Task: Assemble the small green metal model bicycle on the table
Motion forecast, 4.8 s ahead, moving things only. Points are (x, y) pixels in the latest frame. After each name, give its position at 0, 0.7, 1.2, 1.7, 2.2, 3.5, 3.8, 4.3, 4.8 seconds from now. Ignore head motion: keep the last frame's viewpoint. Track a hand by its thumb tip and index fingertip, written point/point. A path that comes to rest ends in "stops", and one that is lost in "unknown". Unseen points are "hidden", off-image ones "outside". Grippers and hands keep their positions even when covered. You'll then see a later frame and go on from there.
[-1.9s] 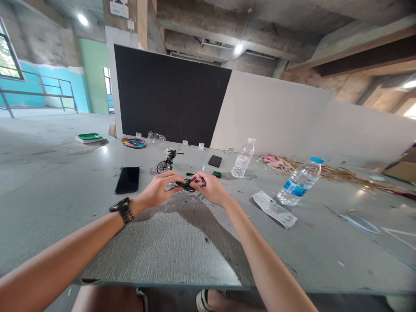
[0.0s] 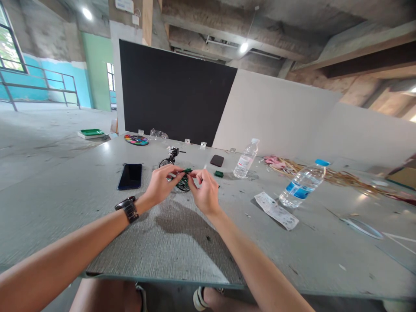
left hand: (184, 174)/(185, 172) (184, 181)/(187, 177) (184, 181)/(186, 178) (182, 181)/(185, 179) (181, 185)/(186, 178) (181, 179)/(183, 174) stops
right hand: (192, 177)/(199, 185) (189, 184)/(202, 183) (196, 180)/(206, 180) (200, 196)/(204, 191) (199, 195)/(203, 192) (194, 177)/(210, 181) stops

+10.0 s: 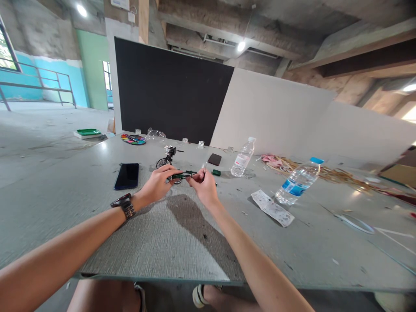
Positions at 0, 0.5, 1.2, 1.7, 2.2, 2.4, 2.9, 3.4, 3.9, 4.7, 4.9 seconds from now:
right hand: (188, 176)/(202, 177) (185, 180)/(200, 180) (189, 179)/(199, 183) (190, 179)/(200, 183) (195, 172)/(202, 180) (206, 170)/(204, 179) (210, 189)/(204, 190) (211, 199)/(204, 201) (213, 201)/(205, 203) stops

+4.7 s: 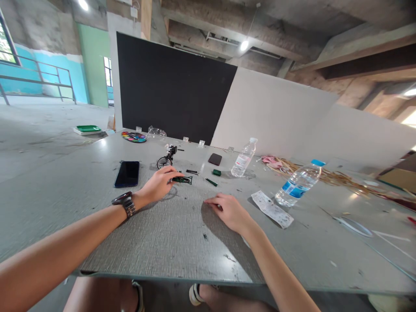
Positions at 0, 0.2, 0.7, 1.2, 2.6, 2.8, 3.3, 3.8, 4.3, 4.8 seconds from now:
left hand: (173, 180)/(184, 176) (173, 180)/(184, 176) (173, 180)/(184, 176) (171, 184)/(185, 184) (177, 185)/(183, 190) (178, 186)/(184, 190) (177, 184)/(182, 190) (177, 184)/(183, 189) (178, 186)/(183, 190) (172, 181)/(183, 185)
right hand: (213, 204)/(204, 203) (213, 204)/(204, 203) (213, 202)/(206, 203) (212, 199)/(205, 200) (191, 185)/(187, 189) (192, 184)/(189, 188) (192, 184)/(189, 187) (192, 183)/(190, 187) (191, 184)/(188, 186) (191, 173)/(194, 175)

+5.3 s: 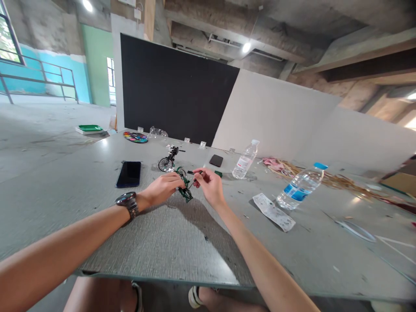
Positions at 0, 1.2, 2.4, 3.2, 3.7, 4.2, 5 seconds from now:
small silver metal part: (192, 184) (201, 179) hidden hidden hidden hidden hidden
left hand: (175, 185)/(185, 189) (180, 184)/(187, 185) (178, 171)/(176, 163) stops
right hand: (196, 172)/(194, 173) (208, 168)/(207, 169) (232, 203)/(223, 198) (220, 201)/(214, 200) stops

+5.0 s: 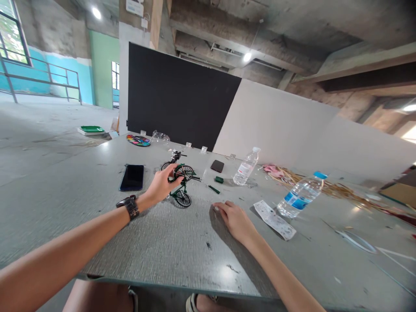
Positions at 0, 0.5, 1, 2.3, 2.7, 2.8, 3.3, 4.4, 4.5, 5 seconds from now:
left hand: (182, 177)/(181, 169) (185, 179)/(185, 171) (185, 180)/(189, 167) (186, 182)/(191, 169) stops
right hand: (222, 208)/(213, 205) (200, 182)/(191, 178) (196, 180)/(189, 178) (196, 181)/(190, 179) (196, 181)/(191, 182) (196, 181)/(192, 185) (195, 183)/(194, 188) (199, 188)/(193, 184) stops

